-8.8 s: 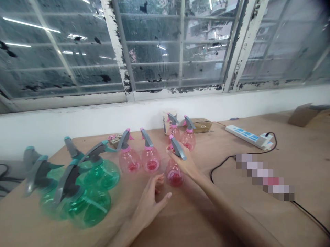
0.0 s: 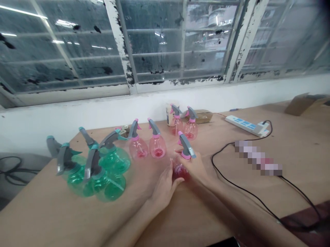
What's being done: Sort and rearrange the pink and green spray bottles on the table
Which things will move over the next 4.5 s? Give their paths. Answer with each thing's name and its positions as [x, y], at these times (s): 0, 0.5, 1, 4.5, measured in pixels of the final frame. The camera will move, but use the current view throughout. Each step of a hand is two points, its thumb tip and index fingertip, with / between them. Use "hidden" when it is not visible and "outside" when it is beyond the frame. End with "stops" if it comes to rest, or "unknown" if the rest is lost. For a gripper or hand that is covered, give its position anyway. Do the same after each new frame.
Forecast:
pink spray bottle with grey trigger head: [182, 165] [175, 148] [171, 143] [153, 150]
pink spray bottle with grey trigger head: [191, 128] [191, 128] [191, 128] [184, 170]
left hand: [181, 178]/[174, 161] [177, 178]/[177, 166] [177, 179]/[179, 171] [183, 183]/[176, 165]
right hand: [177, 154]/[176, 151] [170, 134]/[174, 137] [166, 130]/[171, 131] [179, 157]/[177, 143]

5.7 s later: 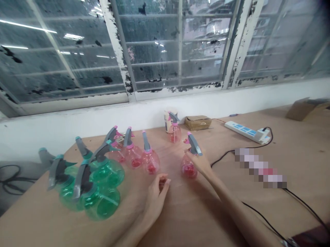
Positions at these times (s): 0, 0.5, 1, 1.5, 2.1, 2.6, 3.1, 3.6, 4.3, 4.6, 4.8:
pink spray bottle with grey trigger head: [190, 163] [190, 164] [191, 164] [190, 164] [192, 167] [191, 166] [192, 166] [188, 170] stops
left hand: [167, 180]/[167, 178] [168, 181]/[167, 178] [168, 181]/[166, 178] [168, 182]/[167, 178] [168, 182]/[167, 178] [168, 182]/[168, 178] [169, 183]/[168, 178] [170, 184]/[168, 177] [170, 184]/[170, 179] stops
right hand: [185, 149]/[185, 147] [184, 148]/[187, 151] [184, 151]/[184, 152] [184, 152]/[184, 151] [186, 151]/[188, 155] [185, 151]/[185, 145] [183, 153]/[184, 144] [180, 156]/[181, 145] [184, 151]/[183, 153] [182, 152]/[181, 148] [183, 152]/[181, 148]

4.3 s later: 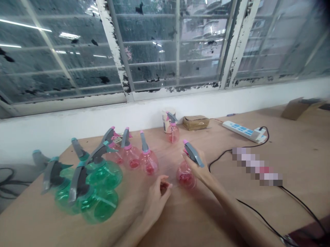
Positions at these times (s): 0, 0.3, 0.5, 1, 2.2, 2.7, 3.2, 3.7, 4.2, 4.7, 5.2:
pink spray bottle with grey trigger head: [187, 172] [187, 172] [186, 171] [187, 171] [188, 171] [188, 172] [188, 173] [187, 171] [180, 163] [167, 160] [166, 158]
left hand: [169, 185]/[168, 180] [170, 186]/[169, 181] [170, 187]/[170, 182] [170, 187]/[170, 183] [170, 188]/[170, 183] [170, 188]/[171, 183] [170, 188]/[171, 183] [170, 188]/[171, 183] [171, 190]/[171, 185] [171, 190]/[172, 187] [170, 190]/[171, 188]
right hand: [182, 152]/[182, 153] [181, 153]/[179, 149] [182, 153]/[180, 149] [182, 152]/[182, 150] [181, 155]/[181, 148] [180, 157]/[181, 152] [180, 155]/[183, 156] [177, 157]/[181, 146] [176, 158]/[179, 157] [169, 151]/[171, 144] [170, 133]/[178, 126]

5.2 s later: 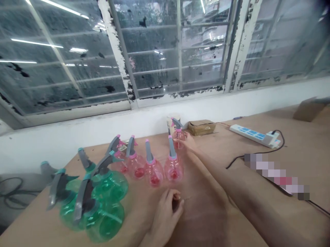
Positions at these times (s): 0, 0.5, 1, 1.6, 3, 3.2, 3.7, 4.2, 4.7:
pink spray bottle with grey trigger head: [179, 137] [200, 150] [205, 157] [214, 170] [213, 174] stops
right hand: [176, 139]/[184, 131] [198, 155]/[202, 146] unknown

